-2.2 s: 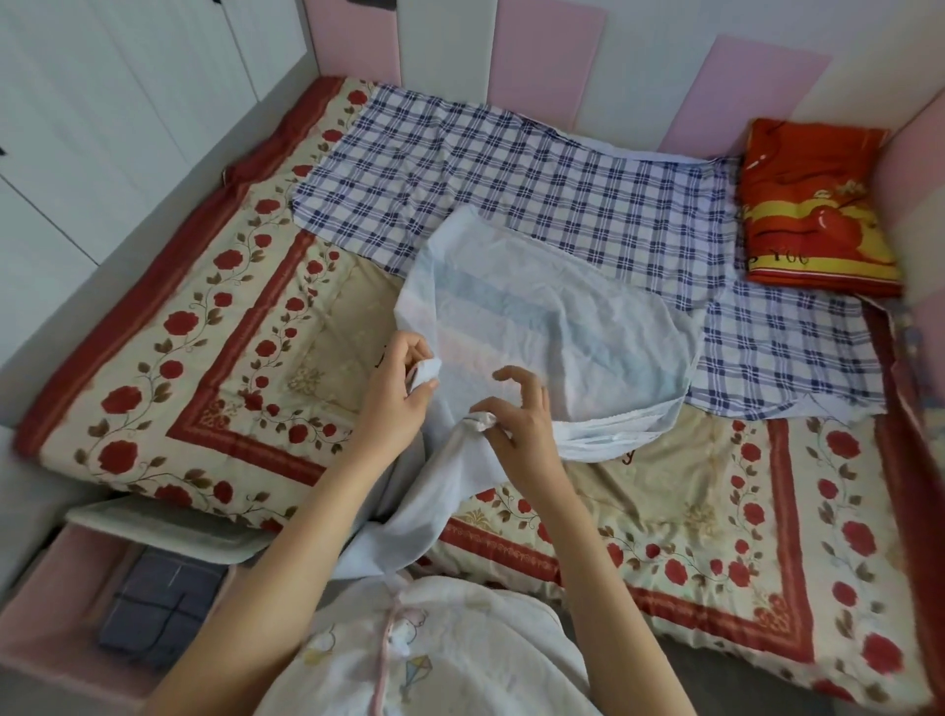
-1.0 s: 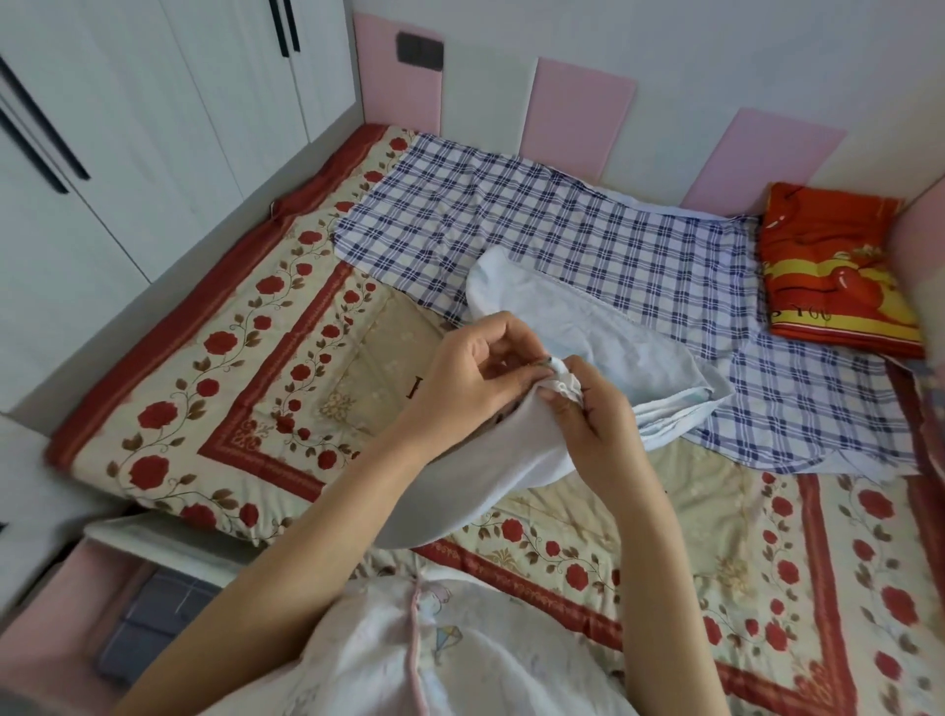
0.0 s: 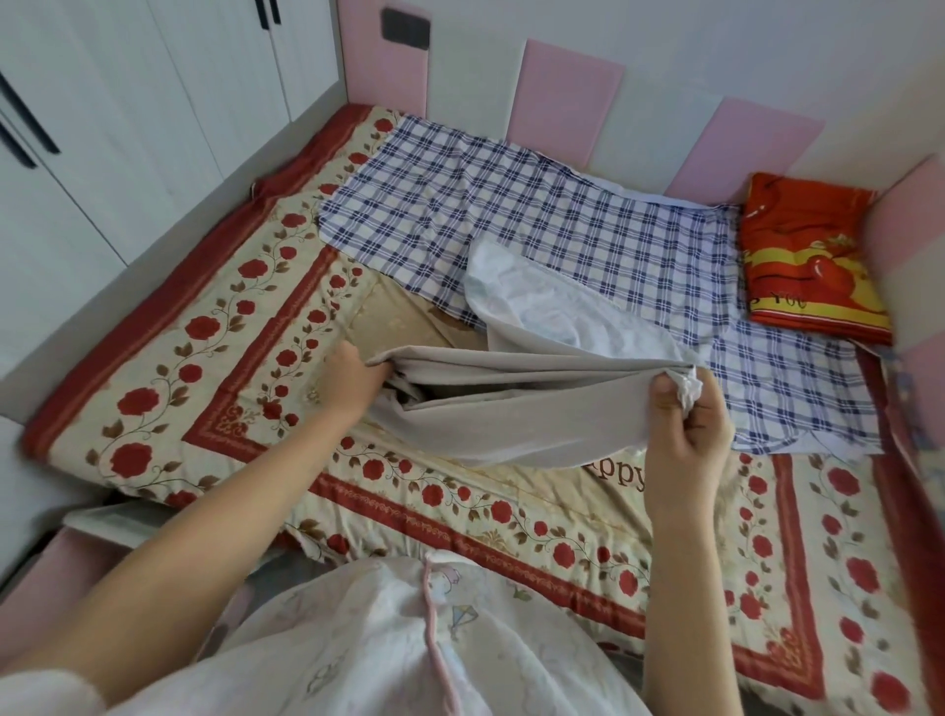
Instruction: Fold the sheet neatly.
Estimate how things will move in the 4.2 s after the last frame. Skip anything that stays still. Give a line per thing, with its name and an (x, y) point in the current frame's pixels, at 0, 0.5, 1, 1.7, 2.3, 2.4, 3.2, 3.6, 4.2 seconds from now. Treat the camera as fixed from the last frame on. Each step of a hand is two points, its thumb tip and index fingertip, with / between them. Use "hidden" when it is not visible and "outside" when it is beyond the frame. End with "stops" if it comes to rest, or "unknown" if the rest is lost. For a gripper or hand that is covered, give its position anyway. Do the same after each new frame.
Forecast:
pale blue striped sheet: (539, 376) (555, 382) (565, 372) (559, 384) (558, 382) (556, 383) (558, 385) (574, 366) (533, 430)
left hand: (389, 362)/(364, 373) (428, 386)/(421, 401) (402, 373)/(404, 379) (402, 433)/(413, 409) (377, 405)/(381, 398) (378, 389)/(379, 380) (385, 375)/(392, 367) (401, 317)/(416, 320) (345, 492)/(347, 494)
right hand: (668, 369)/(658, 405) (631, 373)/(623, 401) (724, 357)/(715, 383) (698, 350)/(692, 381) (712, 364)/(701, 381) (719, 369)/(708, 384) (730, 387)/(722, 400) (761, 373)/(755, 382) (630, 636)/(618, 635)

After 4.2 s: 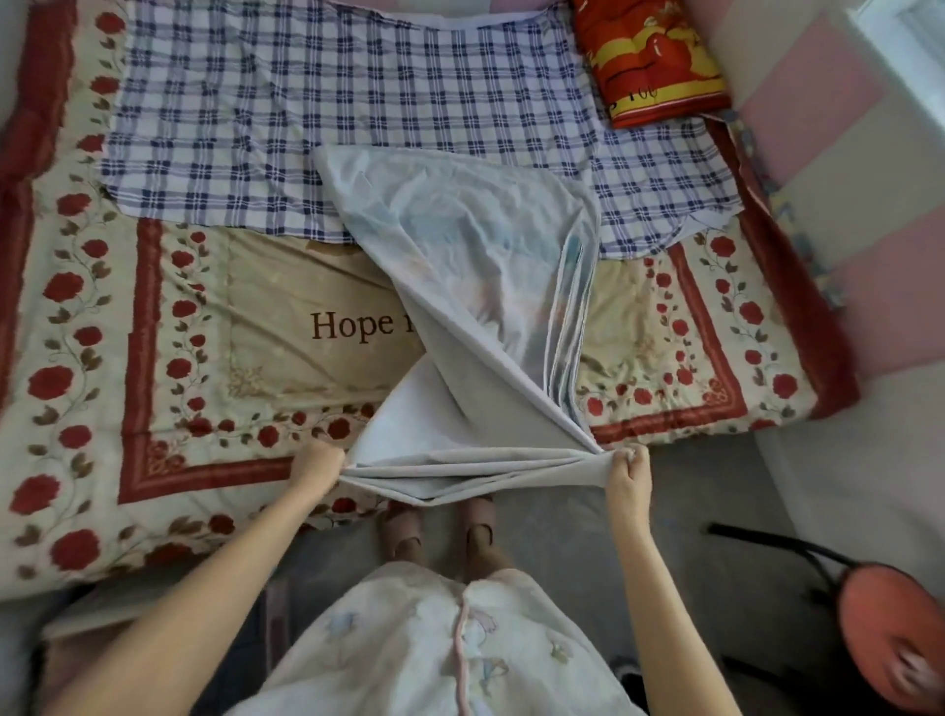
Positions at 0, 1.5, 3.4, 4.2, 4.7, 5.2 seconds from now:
pale blue striped sheet: (480, 325) outside (551, 197) (608, 47) (492, 341) (499, 381)

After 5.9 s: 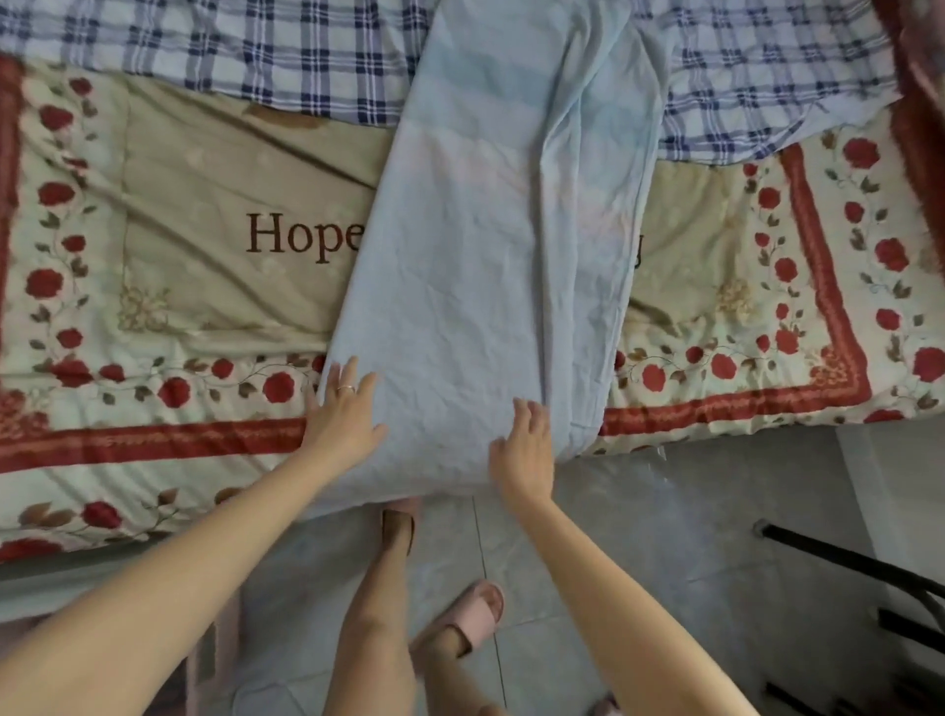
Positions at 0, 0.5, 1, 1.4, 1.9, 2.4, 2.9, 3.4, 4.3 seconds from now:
pale blue striped sheet: (495, 251) (493, 262) (508, 223) (512, 161) (534, 123) (526, 156) (520, 206) (528, 242) (489, 318)
left hand: (385, 420)/(371, 366) (424, 405)/(415, 316) (465, 298)/(424, 240) (601, 183)/(564, 175) (635, 138)/(633, 143) (640, 217)/(630, 202) (620, 278)/(616, 260) (617, 331)/(623, 325) (384, 439)/(338, 413)
right hand: (504, 441)/(520, 402) (643, 349)/(677, 329) (544, 250)/(547, 221) (613, 86)/(623, 91) (653, 15)/(651, 18) (667, 58)/(661, 53) (661, 219)/(666, 208) (655, 316)/(648, 311) (567, 457)/(561, 450)

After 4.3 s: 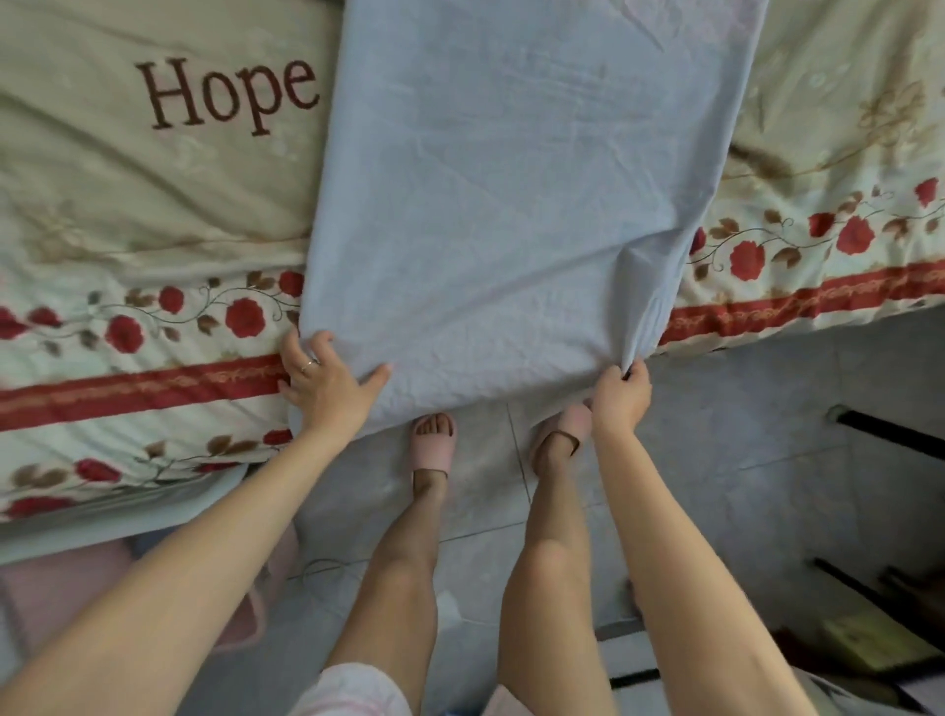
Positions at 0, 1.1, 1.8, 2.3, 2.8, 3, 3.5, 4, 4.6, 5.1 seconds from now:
pale blue striped sheet: (509, 192) (514, 260) outside outside hidden hidden hidden outside outside hidden
left hand: (387, 367)/(326, 340) (327, 443)/(321, 429) outside outside unknown
right hand: (618, 373)/(610, 365) (596, 509)/(598, 498) outside outside unknown

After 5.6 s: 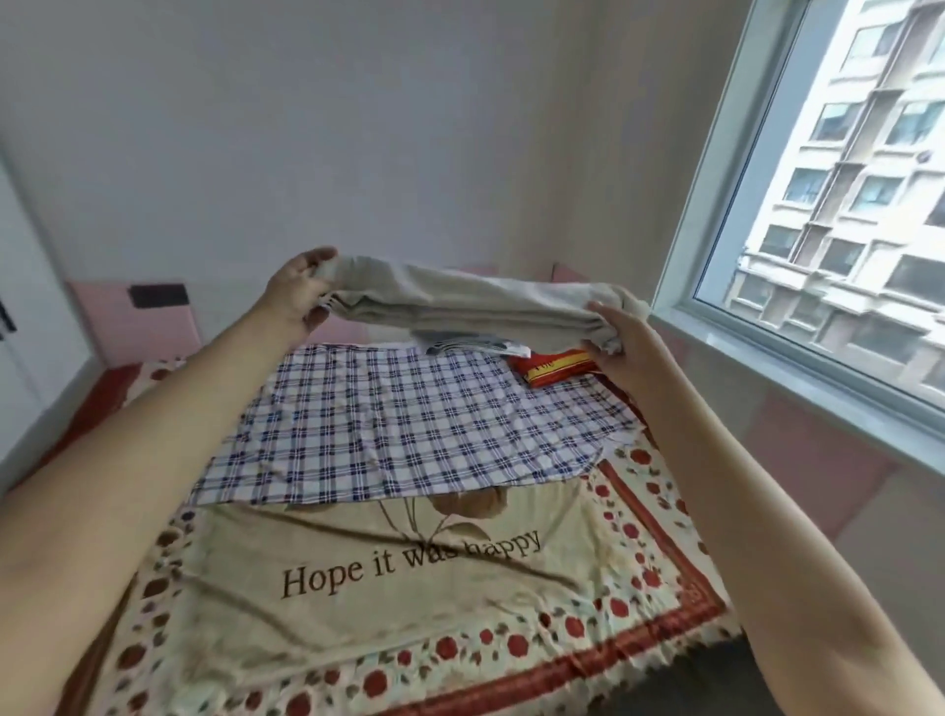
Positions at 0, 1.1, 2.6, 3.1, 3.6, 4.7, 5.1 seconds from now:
pale blue striped sheet: (470, 303) (471, 702) (456, 593) (457, 590) (462, 610) (454, 578) (458, 561)
left hand: (338, 289)/(337, 257) outside (404, 486)/(407, 476) (419, 502)/(407, 481) (397, 540)/(385, 535) (396, 488)/(394, 495) (391, 473)/(392, 482)
right hand: (585, 305)/(594, 294) outside (489, 521)/(480, 496) (476, 504)/(482, 486) (509, 528)/(516, 529) (512, 488)/(518, 488) (527, 476)/(525, 476)

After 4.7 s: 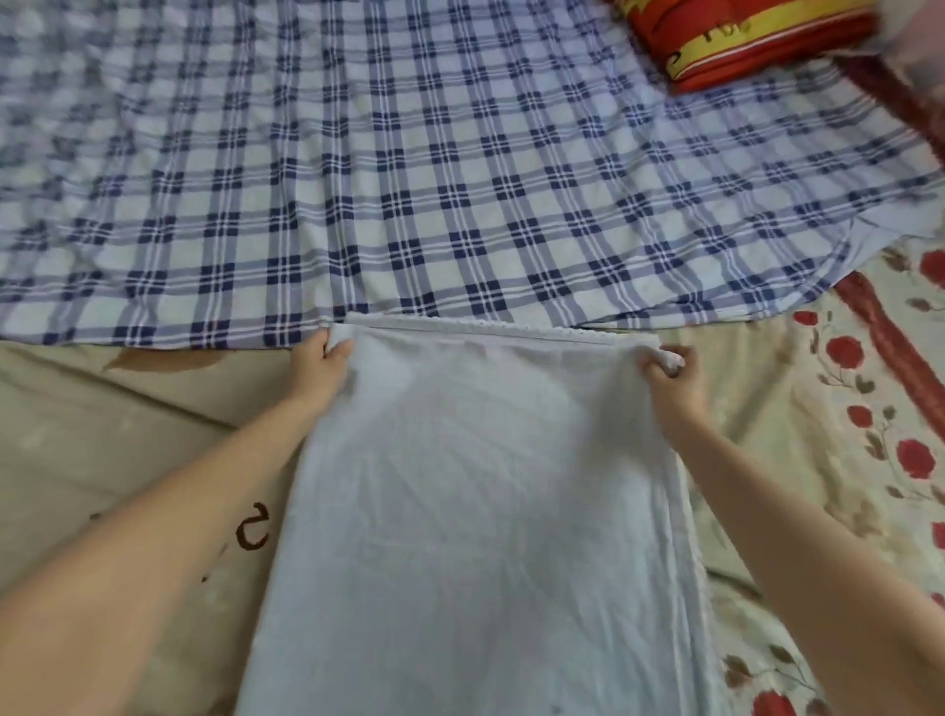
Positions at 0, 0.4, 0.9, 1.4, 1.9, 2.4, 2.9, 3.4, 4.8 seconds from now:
pale blue striped sheet: (484, 531) (494, 510) (499, 564) (499, 564) (499, 564) (498, 580) (487, 621) (481, 642) (500, 562)
left hand: (347, 339)/(345, 354) (327, 305)/(323, 333) (432, 356)/(420, 311) (441, 437)/(430, 393) outside/(391, 683) outside outside outside (348, 489)/(313, 439)
right hand: (643, 355)/(659, 352) (700, 333)/(690, 328) (557, 367)/(567, 317) (527, 456)/(535, 400) outside/(600, 673) outside outside outside (594, 502)/(645, 454)

